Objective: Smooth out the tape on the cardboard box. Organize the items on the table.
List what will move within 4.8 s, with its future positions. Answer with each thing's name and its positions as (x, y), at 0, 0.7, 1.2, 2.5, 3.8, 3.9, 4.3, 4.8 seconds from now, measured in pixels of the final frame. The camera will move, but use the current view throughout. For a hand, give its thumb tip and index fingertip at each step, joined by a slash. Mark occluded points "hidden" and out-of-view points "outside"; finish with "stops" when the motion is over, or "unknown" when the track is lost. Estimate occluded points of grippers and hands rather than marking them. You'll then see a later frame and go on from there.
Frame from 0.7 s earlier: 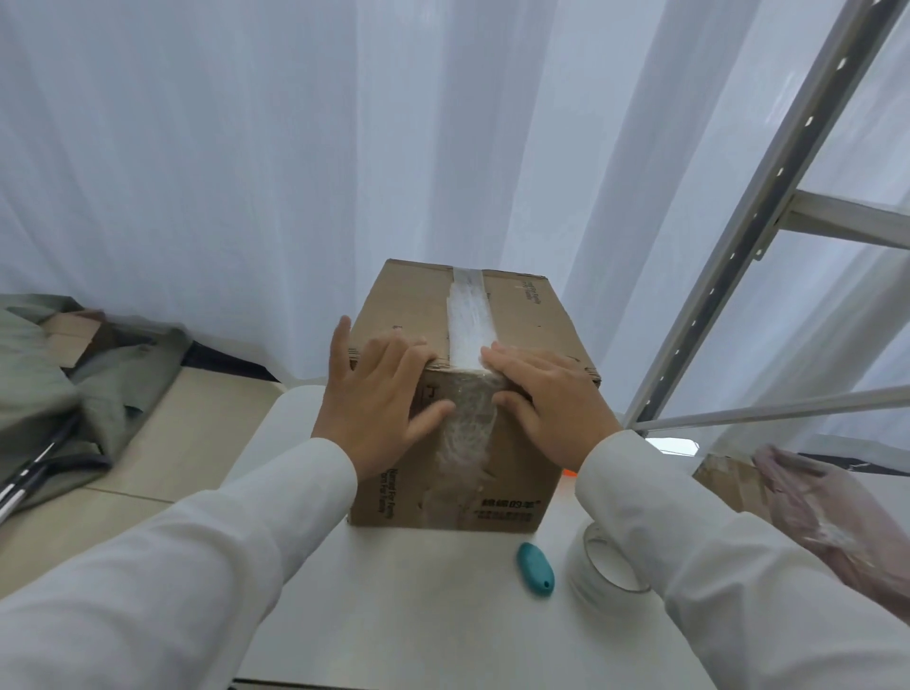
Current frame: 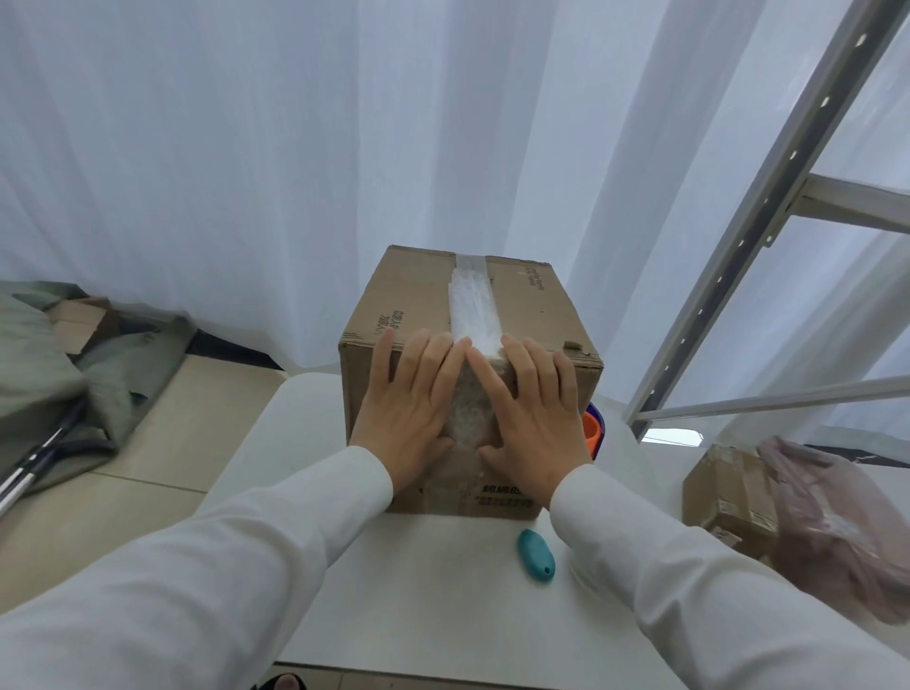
clear tape roll: (613, 553) (613, 553) (613, 553) (583, 482) (592, 487) (592, 487) (588, 484) (584, 489)
teal box cutter: (536, 555) (536, 555) (536, 555) (536, 555) (632, 580) (620, 572) stops
left hand: (444, 441)/(450, 335) (420, 430)/(441, 334) (457, 401)/(458, 339) (498, 412)/(511, 355) stops
right hand: (467, 443)/(479, 343) (522, 418)/(545, 339) (546, 403)/(579, 338) (570, 505)/(576, 460) (629, 581)/(634, 571) (615, 572)/(625, 564) (578, 495)/(599, 463) (583, 510)/(573, 492)

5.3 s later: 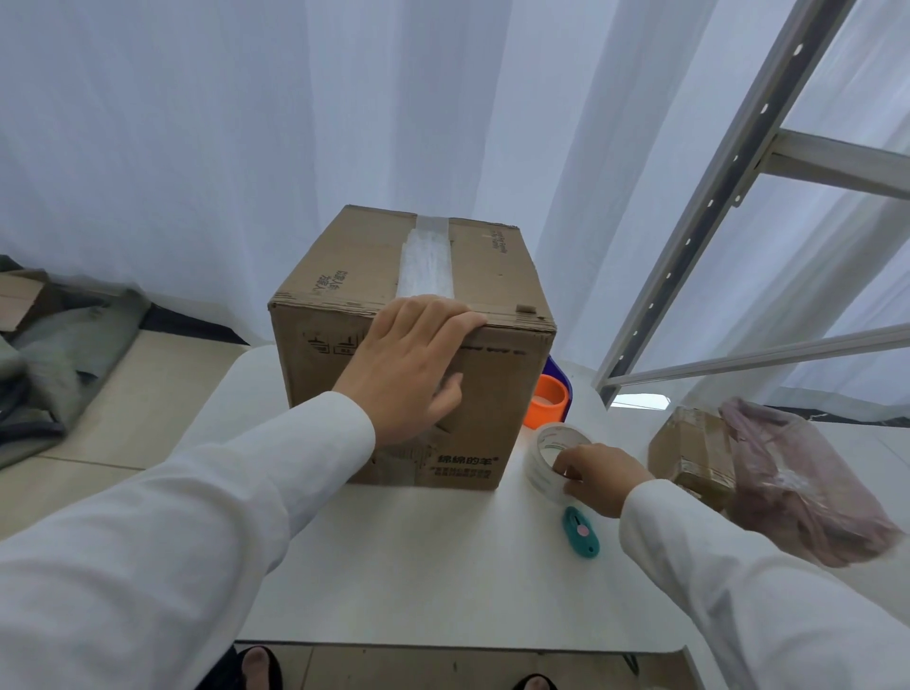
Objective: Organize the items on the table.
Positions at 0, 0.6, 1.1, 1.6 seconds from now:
teal box cutter: (580, 532) (578, 531) (601, 516) (604, 513)
right hand: (566, 482)/(550, 466) (567, 539)/(596, 531) (591, 512)/(612, 508) (622, 423)/(632, 437)

